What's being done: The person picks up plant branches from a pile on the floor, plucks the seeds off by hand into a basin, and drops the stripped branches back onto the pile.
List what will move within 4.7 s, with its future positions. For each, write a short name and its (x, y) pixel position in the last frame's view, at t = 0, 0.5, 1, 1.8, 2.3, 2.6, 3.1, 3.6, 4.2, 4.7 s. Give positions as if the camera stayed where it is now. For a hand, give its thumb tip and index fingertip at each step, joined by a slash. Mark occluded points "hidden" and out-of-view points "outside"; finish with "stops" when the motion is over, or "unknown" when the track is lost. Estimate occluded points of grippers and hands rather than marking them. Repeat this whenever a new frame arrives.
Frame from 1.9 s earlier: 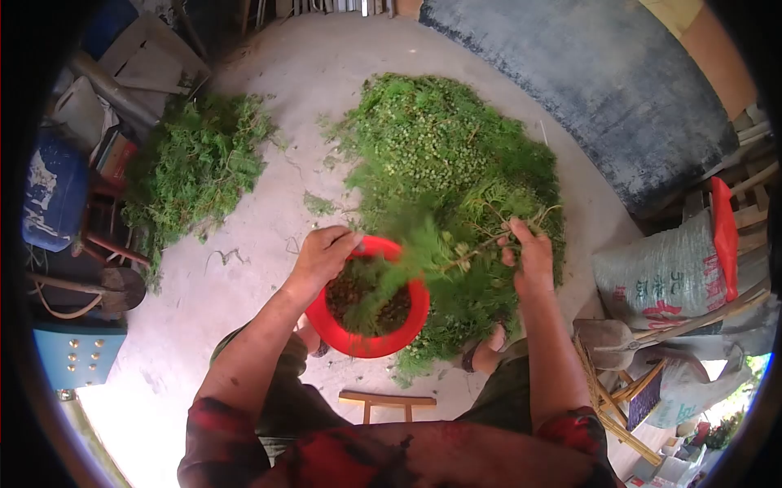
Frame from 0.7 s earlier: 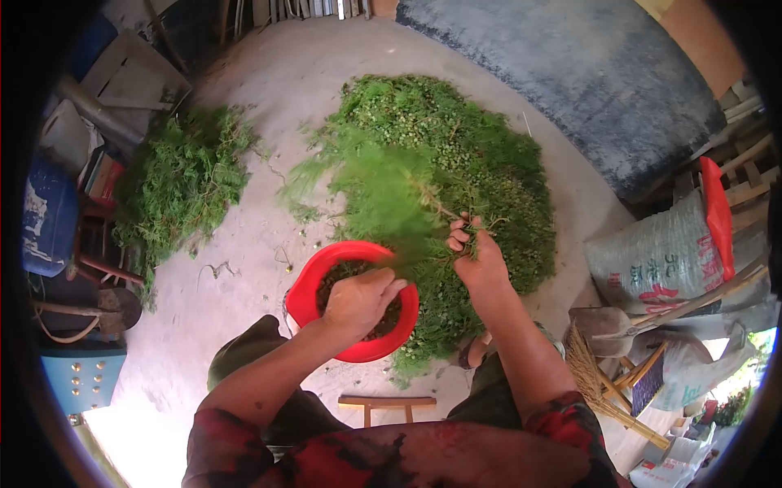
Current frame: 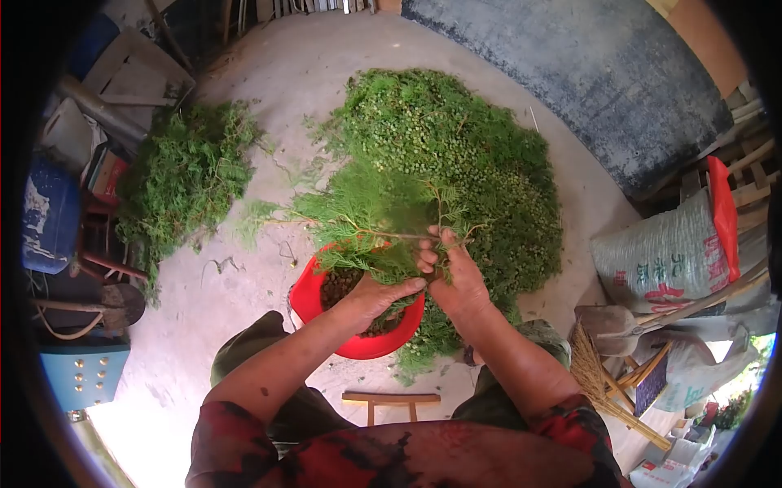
large forked cypress branch: (376, 232) (390, 217) (360, 242) (399, 244) (384, 245) (424, 223) (392, 252) (415, 249) (406, 285) (408, 272)
left hand: (423, 283)/(425, 258) (378, 300)/(362, 294) (403, 260)/(410, 252) (396, 265)/(393, 261) (383, 263)/(377, 252) (368, 277)/(363, 274) (385, 270)/(388, 256) (359, 246)/(356, 242) (402, 319)/(409, 296) (397, 273)/(388, 267)
right hand: (448, 230)/(435, 231) (471, 217)/(458, 218) (436, 242)/(421, 246) (457, 236)/(443, 246) (454, 237)/(442, 248) (486, 225)/(471, 230) (451, 245)/(436, 255) (465, 240)/(454, 252) (442, 262)/(439, 279) (438, 270)/(434, 284)

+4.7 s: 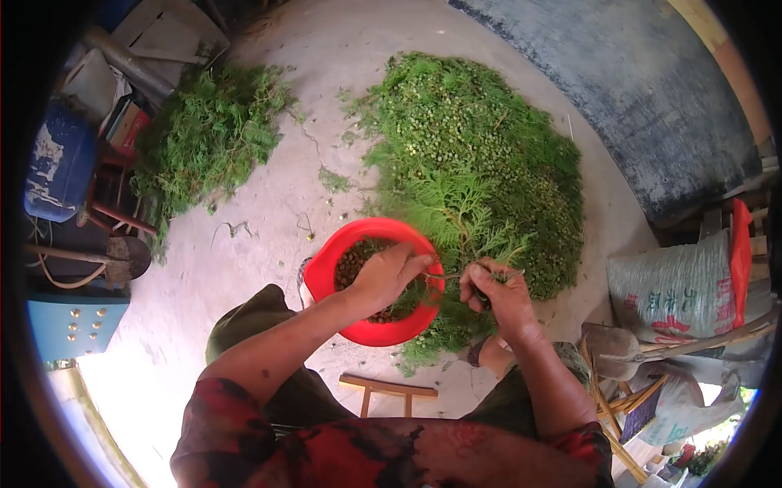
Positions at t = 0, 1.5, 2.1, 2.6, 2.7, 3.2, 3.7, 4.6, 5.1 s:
large forked cypress branch: (440, 266) (437, 259) (452, 256) (412, 241) (407, 243) (463, 214) (461, 261) hidden hidden
left hand: (426, 265)/(417, 257) (427, 267)/(427, 274) (375, 275)/(383, 254) (424, 254)/(426, 242) (426, 254)/(425, 249) (359, 199)/(359, 198) (445, 270)/(446, 270) (351, 164)/(362, 167) (368, 173)/(373, 178)
right hand: (473, 269)/(466, 282) (489, 269)/(478, 279) (512, 249)/(501, 263) (494, 250)/(486, 260) (493, 249)/(484, 260) (524, 236)/(510, 242) (527, 237)/(517, 232) (434, 310)/(445, 308) (441, 309)/(445, 310)

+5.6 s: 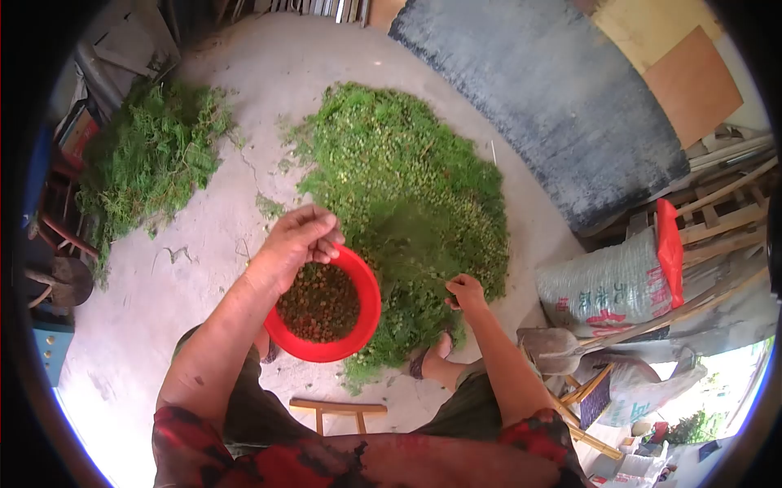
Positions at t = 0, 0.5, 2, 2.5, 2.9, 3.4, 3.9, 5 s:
small thin cypress sprig: (418, 254) (373, 220) (368, 267) (364, 301) (358, 300) (360, 289) (355, 299) (368, 275)
left hand: (330, 217)/(333, 224) (386, 242)/(375, 242) (347, 256)/(350, 254) (381, 314)/(377, 296) (369, 264)/(364, 268) (349, 257)/(347, 251) (353, 270)/(339, 274) (304, 253)/(306, 249)
right hand: (449, 282)/(449, 284) (398, 268)/(400, 266) (386, 306)/(384, 311) (390, 331)/(388, 334) (389, 317)/(383, 318) (404, 310)/(401, 317) (392, 321)/(389, 326) (405, 304)/(403, 309)

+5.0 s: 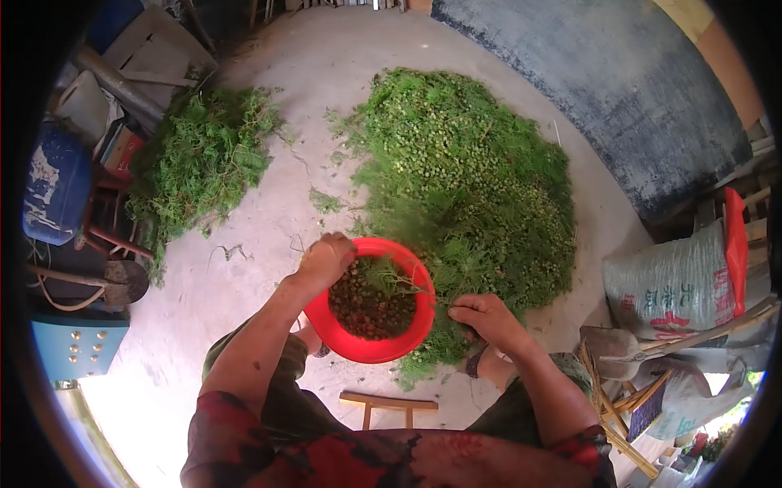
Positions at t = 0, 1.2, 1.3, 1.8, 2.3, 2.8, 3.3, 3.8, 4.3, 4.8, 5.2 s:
small thin cypress sprig: (415, 281) (392, 339) (392, 333) (408, 264) (408, 267) (396, 249) hidden hidden hidden hidden hidden
bushy cypress branch with pale seed cones: hidden hidden hidden hidden hidden hidden (470, 272) (461, 263) (461, 235) (437, 264) (417, 283)
left hand: (350, 254)/(352, 250) (403, 330)/(398, 323) (399, 319)/(393, 315) (412, 286)/(419, 261) (411, 280)/(407, 290) (415, 266)/(420, 266) (317, 182)/(338, 186) (347, 205)/(354, 212) (387, 255)/(388, 241) (429, 286)/(430, 255) (420, 269)/(411, 253)
right hand: (454, 314)/(452, 318) (438, 350)/(435, 350) (445, 342)/(439, 341) (467, 298)/(461, 305) (465, 286)/(459, 288) (445, 296)/(436, 293) (478, 296)/(484, 289) (481, 284)/(483, 286) (484, 301)/(484, 286) (425, 303)/(424, 317) (412, 300)/(409, 306)

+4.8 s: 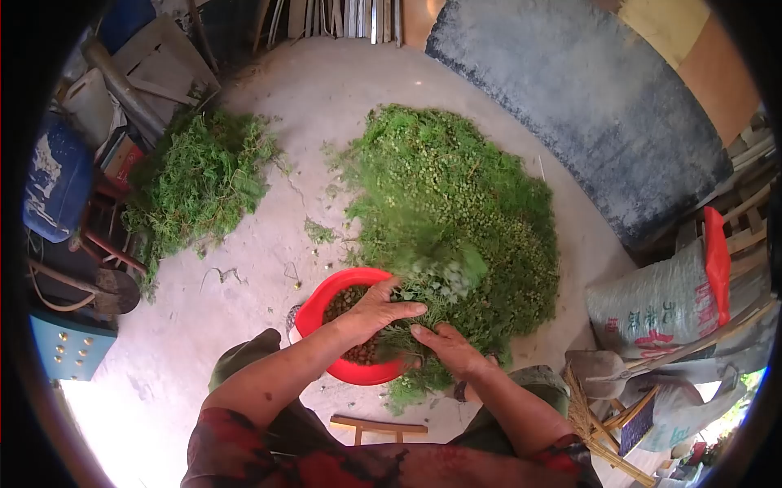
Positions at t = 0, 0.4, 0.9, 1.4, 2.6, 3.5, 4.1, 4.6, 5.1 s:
bushy cypress branch with pale seed cones: (430, 290) (412, 308) (397, 340) (394, 345) (388, 339) (390, 331) (391, 328) (388, 326) (379, 334)
left hand: (425, 308)/(424, 282) (415, 295)/(406, 281) (378, 306)/(368, 301) (397, 318)/(381, 302) (389, 311)/(383, 304) (376, 312)/(389, 313) (380, 306)/(369, 308) (368, 299)/(361, 305) (357, 298)/(388, 300)
right hand: (419, 325)/(418, 339) (408, 322)/(404, 328) (404, 362)/(410, 372) (400, 367)/(411, 368) (393, 360)/(402, 367) stops

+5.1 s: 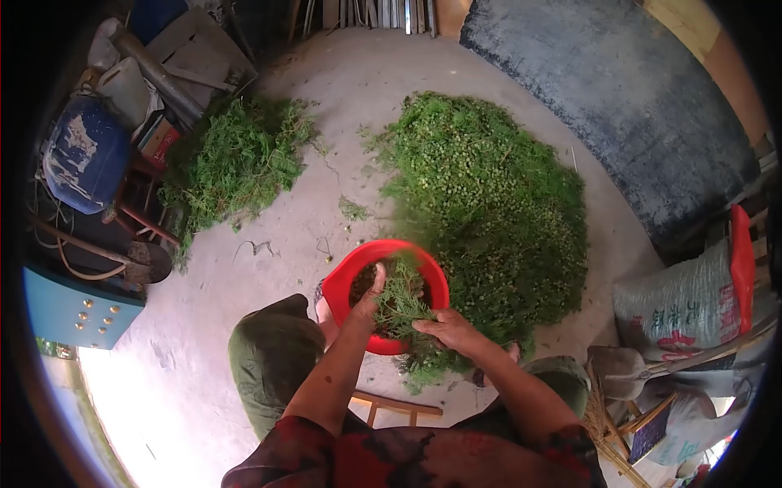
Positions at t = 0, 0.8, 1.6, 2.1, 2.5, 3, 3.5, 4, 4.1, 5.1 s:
bushy cypress branch with pale seed cones: (401, 299) (402, 301) (417, 295) (424, 294) (410, 300) (408, 303) (409, 307) (411, 289) (407, 286) (400, 287)
left hand: (382, 262)/(412, 268) (395, 258)/(390, 265) (405, 276)/(412, 274) (429, 296)/(426, 293) (375, 267)/(381, 277) (402, 266)/(407, 267) (416, 271)/(418, 259) (412, 281)/(416, 275) (421, 288)/(422, 280) (423, 281)/(416, 273)
right hand: (414, 324)/(424, 331) (412, 327)/(421, 335) (426, 317)/(430, 320) (429, 315)/(434, 321) (424, 322)/(432, 330) (424, 329)/(430, 330) (425, 324)/(427, 327) (429, 303)/(428, 312) stops

